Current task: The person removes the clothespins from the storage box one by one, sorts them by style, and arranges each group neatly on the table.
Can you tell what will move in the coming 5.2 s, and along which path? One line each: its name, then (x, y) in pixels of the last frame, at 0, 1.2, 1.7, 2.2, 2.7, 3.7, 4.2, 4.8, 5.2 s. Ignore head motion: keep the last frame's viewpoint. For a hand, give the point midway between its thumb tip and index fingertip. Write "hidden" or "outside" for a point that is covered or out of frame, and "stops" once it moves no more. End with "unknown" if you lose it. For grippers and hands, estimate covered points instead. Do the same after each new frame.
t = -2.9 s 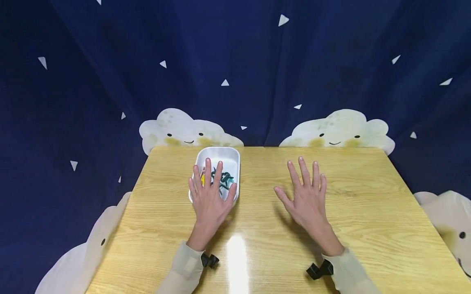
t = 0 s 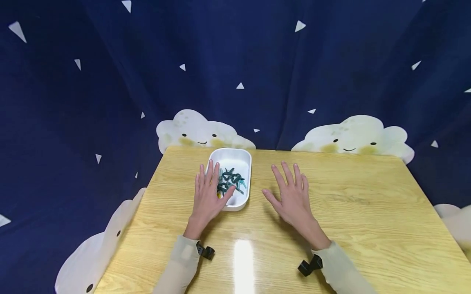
dark green clothespin: (237, 179) (237, 179) (237, 179) (236, 178) (236, 178) (236, 177) (236, 174) (237, 171) (240, 168)
left hand: (228, 175) (221, 183) stops
right hand: (269, 178) (239, 177) (241, 181) (240, 182) (240, 182) (239, 181) (238, 178) (239, 175) (243, 171)

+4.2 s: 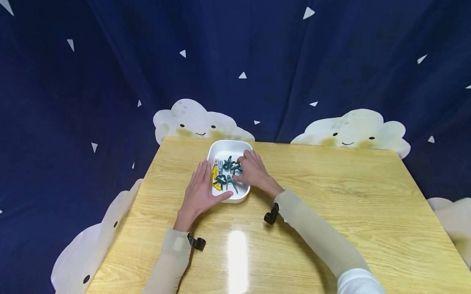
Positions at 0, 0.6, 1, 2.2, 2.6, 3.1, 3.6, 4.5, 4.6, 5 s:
dark green clothespin: (235, 167) (237, 164) (240, 161) (258, 152) (263, 152) (268, 154) (269, 154) stops
right hand: (238, 171) (238, 168) (243, 164) (259, 155) (265, 155) (269, 156) (271, 157) stops

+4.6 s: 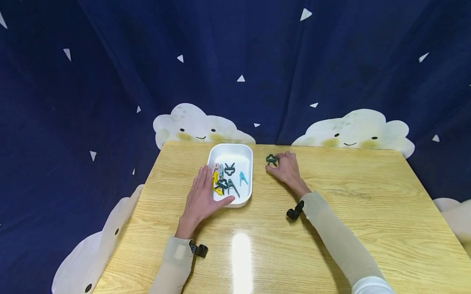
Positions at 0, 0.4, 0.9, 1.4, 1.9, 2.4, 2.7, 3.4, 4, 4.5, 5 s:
right hand: (273, 162) (273, 162) (273, 162) (273, 162) (273, 162) (273, 162) (273, 161) (264, 157) (254, 155) (243, 158) (238, 161)

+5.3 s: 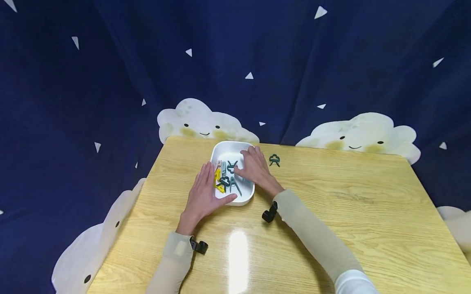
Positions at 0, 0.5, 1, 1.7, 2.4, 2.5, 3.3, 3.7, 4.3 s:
right hand: (240, 161) (235, 166) (236, 171) (237, 172) (237, 172) (237, 172) (238, 167) stops

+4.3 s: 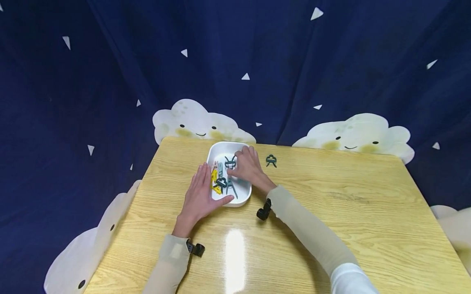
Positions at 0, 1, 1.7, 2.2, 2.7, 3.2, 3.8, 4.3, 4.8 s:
dark green clothespin: (231, 163) (239, 158) (248, 156) (254, 155) (261, 155) (272, 157) (279, 159) (282, 161) (284, 161)
right hand: (235, 166) (243, 158) (251, 157) (258, 155) (265, 156) (275, 159) (282, 160) (286, 161) (288, 162)

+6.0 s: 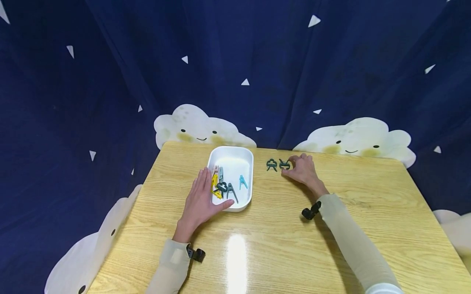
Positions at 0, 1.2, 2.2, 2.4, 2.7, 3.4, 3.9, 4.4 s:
right hand: (288, 166) (287, 166) (285, 162) (280, 162) (271, 162) (251, 166) (235, 174) (225, 182)

